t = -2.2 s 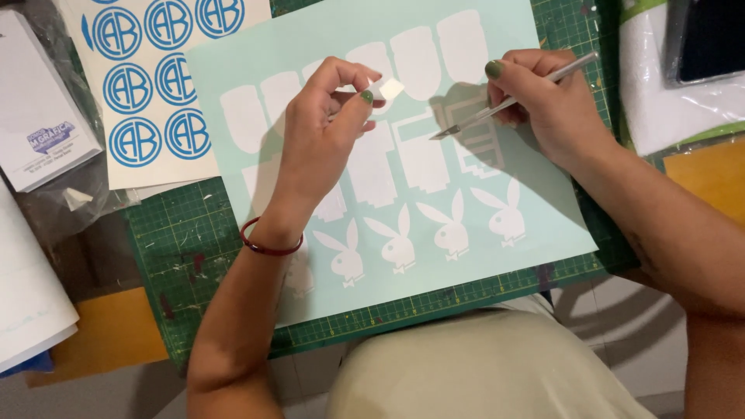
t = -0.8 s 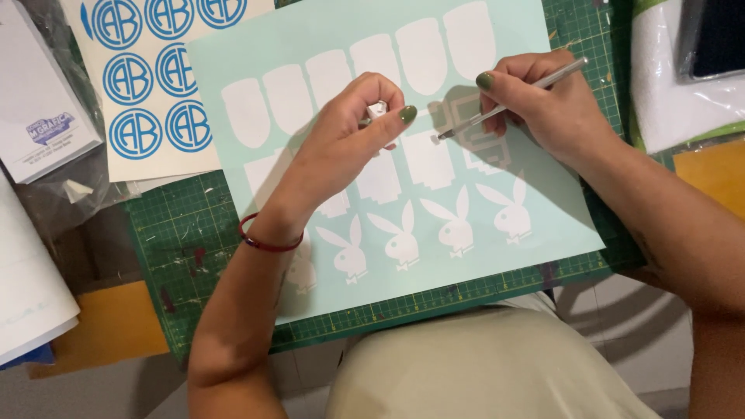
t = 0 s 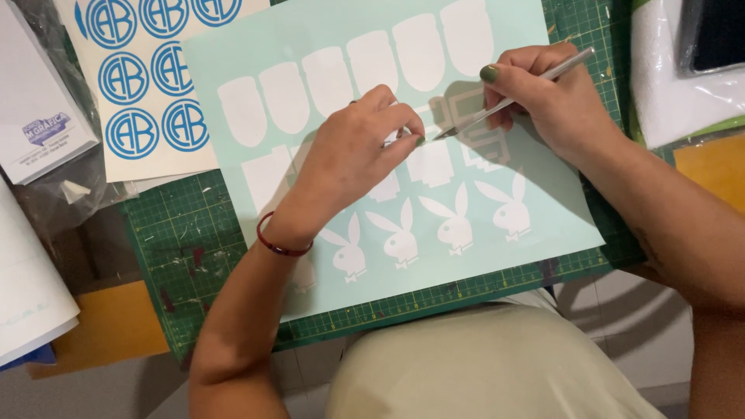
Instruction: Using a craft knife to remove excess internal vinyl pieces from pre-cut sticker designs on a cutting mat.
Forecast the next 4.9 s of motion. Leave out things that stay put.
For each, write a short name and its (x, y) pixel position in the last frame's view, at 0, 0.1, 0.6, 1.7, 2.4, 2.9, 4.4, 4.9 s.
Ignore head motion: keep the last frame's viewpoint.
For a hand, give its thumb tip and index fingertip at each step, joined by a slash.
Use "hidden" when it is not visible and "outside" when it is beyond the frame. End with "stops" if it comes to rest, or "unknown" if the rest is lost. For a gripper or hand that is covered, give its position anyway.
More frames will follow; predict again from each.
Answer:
wad of white vinyl scraps: (393, 136) (388, 133) (393, 136) (379, 125) (394, 138) (404, 142) (384, 132) (408, 149)
left hand: (408, 133)/(412, 138) (401, 132)/(406, 138) (387, 117)/(389, 145) (409, 117)/(398, 135) (406, 137)/(407, 141) (415, 139)/(415, 143) (396, 140)/(401, 144) (423, 147)/(419, 152)

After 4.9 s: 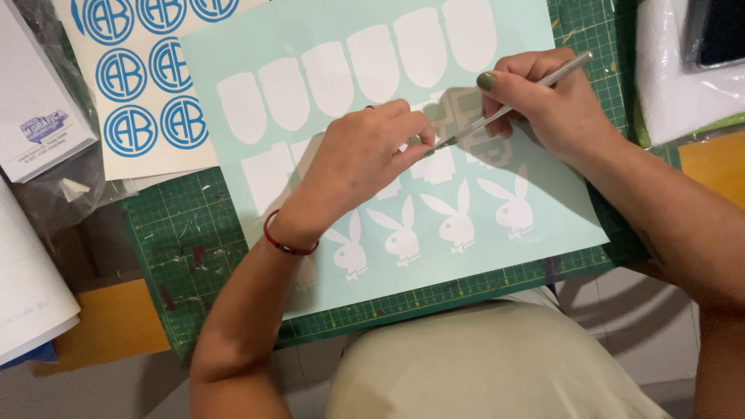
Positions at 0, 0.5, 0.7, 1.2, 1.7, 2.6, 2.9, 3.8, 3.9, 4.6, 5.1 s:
silver craft knife: (513, 102) (516, 100) (520, 100) (520, 100) (516, 103) (514, 106) (515, 107) (516, 109) (513, 112) (510, 119) (510, 119)
wad of white vinyl scraps: (409, 144) (376, 124) (380, 122) (394, 135) (403, 144) (413, 158) (410, 155) (412, 158) (413, 159) (423, 155) (417, 157)
left hand: (424, 142)/(420, 147) (399, 131)/(397, 140) (406, 130)/(393, 131) (408, 133)/(430, 141) (416, 155)/(418, 148) (414, 158)/(422, 162) (415, 157)/(423, 158) (416, 158)/(422, 161) (414, 158)/(421, 159) (422, 154)/(430, 154) (423, 156)/(427, 160)
right hand: (479, 78)/(489, 118) (483, 76)/(493, 117) (487, 75)/(498, 117) (486, 78)/(497, 119) (481, 79)/(492, 121) (477, 84)/(491, 125) (475, 86)/(488, 125) (477, 91)/(490, 126) (474, 95)/(491, 130) (471, 101)/(483, 136) (469, 103)/(484, 136)

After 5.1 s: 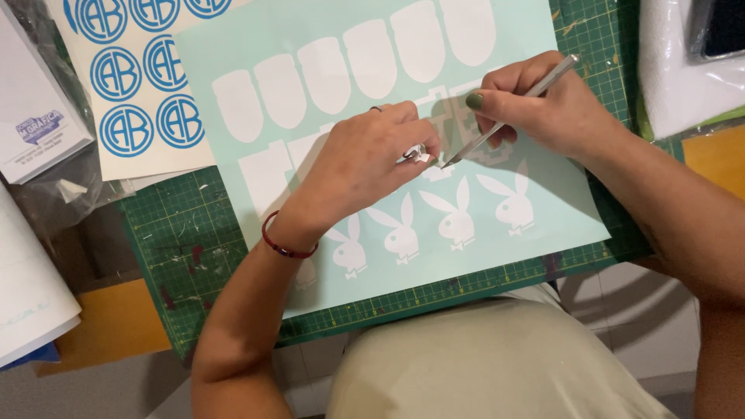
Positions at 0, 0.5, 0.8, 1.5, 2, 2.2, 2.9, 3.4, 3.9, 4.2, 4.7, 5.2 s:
silver craft knife: (510, 114) (517, 106) (521, 100) (515, 104) (512, 108) (513, 107) (511, 108) (511, 108) (510, 109) (534, 83) (623, 21) (612, 26)
wad of white vinyl scraps: (416, 154) (427, 157) (416, 163) (406, 170) (405, 169) (406, 169) (403, 158) (396, 150) (379, 136) (356, 88) (322, 91) (314, 58)
left hand: (422, 152)/(426, 157) (420, 149)/(428, 153) (415, 161)/(422, 162) (403, 173)/(424, 171) (403, 170)/(424, 169) (404, 170)/(425, 168) (404, 161)/(416, 162) (403, 154)/(413, 156) (401, 139)/(406, 141) (391, 112)/(388, 87) (300, 29)/(326, 91) (344, 56)/(343, 28)
right hand: (469, 98)/(484, 132) (478, 87)/(496, 127) (483, 81)/(501, 119) (477, 85)/(493, 124) (472, 91)/(486, 127) (473, 90)/(486, 126) (471, 92)/(483, 127) (471, 92)/(483, 127) (470, 92)/(483, 127) (504, 53)/(511, 95) outside/(605, 34) outside/(601, 34)

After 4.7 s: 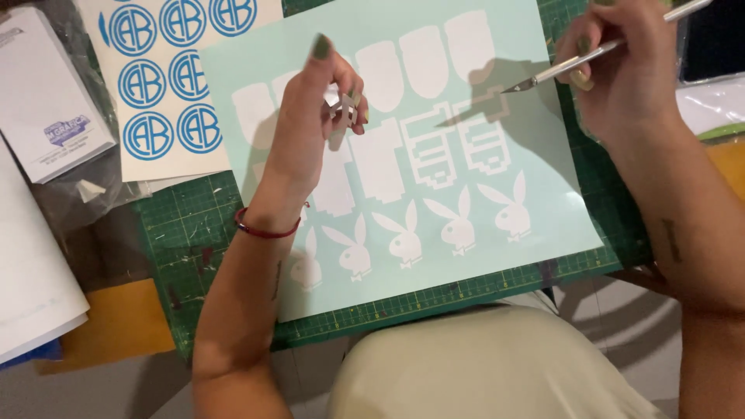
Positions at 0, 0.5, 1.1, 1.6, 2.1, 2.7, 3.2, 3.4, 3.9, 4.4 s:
silver craft knife: (605, 48) (597, 52) (461, 81) (468, 91) (477, 60) (506, 68) (471, 94) (468, 96) (465, 98) (457, 101)
wad of white vinyl scraps: (338, 101) (330, 73) (291, 63) (333, 113) (305, 120) hidden hidden hidden hidden (365, 143)
left hand: (322, 46)/(340, 101) (357, 71)/(357, 47) (307, 76)/(315, 61) (345, 115)/(362, 104) (313, 107)/(341, 103) (329, 105)/(335, 144) (327, 118)/(358, 104) (355, 125)/(353, 135) (331, 136)/(363, 114) (370, 144)/(375, 138)
right hand: (595, 8)/(590, 59) (596, 11)/(587, 59) (447, 43)/(444, 86) (457, 45)/(458, 101) (496, 17)/(471, 56) (502, 30)/(509, 68) (458, 60)/(466, 97) (453, 64)/(461, 100) (448, 64)/(454, 102) (440, 69)/(448, 105)

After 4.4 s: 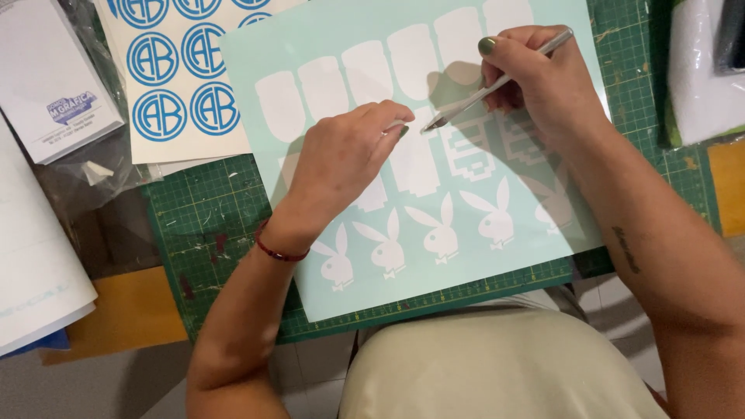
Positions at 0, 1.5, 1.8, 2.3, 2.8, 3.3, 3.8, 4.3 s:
silver craft knife: (498, 83) (501, 81) (500, 82) (496, 91) (495, 92) (494, 94) (486, 99) (488, 97)
wad of white vinyl scraps: (393, 127) (341, 100) (356, 105) (359, 131) (349, 114) (374, 130) (391, 142) (386, 144)
left hand: (399, 128)/(404, 121) (359, 100)/(358, 97) (347, 105)/(367, 72) (356, 106)/(381, 127) (397, 106)/(370, 114) (375, 93)/(393, 103) (403, 143)/(415, 133) (400, 143)/(401, 145)
right hand: (482, 47)/(487, 87) (485, 48)/(488, 86) (483, 48)/(489, 87) (475, 60)/(483, 97) (473, 61)/(480, 98) (470, 63)/(478, 102) (461, 69)/(471, 107) (463, 69)/(475, 108)

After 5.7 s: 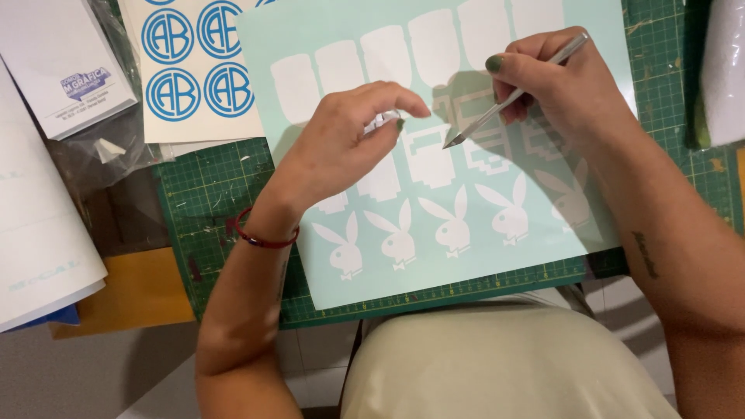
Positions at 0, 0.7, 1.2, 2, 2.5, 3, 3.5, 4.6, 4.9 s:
wad of white vinyl scraps: (382, 121) (389, 127) (386, 133) (414, 144) (410, 139) (411, 145) (414, 145) (410, 144) (378, 114)
left hand: (390, 123)/(421, 118) (401, 127)/(415, 133) (408, 140)/(410, 133) (429, 150)/(432, 145) (415, 138)/(416, 145) (424, 149)/(432, 143) (429, 149)/(426, 150) (416, 146)/(420, 155) (416, 119)/(396, 122)
right hand: (492, 64)/(500, 103) (487, 64)/(496, 100) (495, 62)/(503, 103) (480, 71)/(491, 108) stops

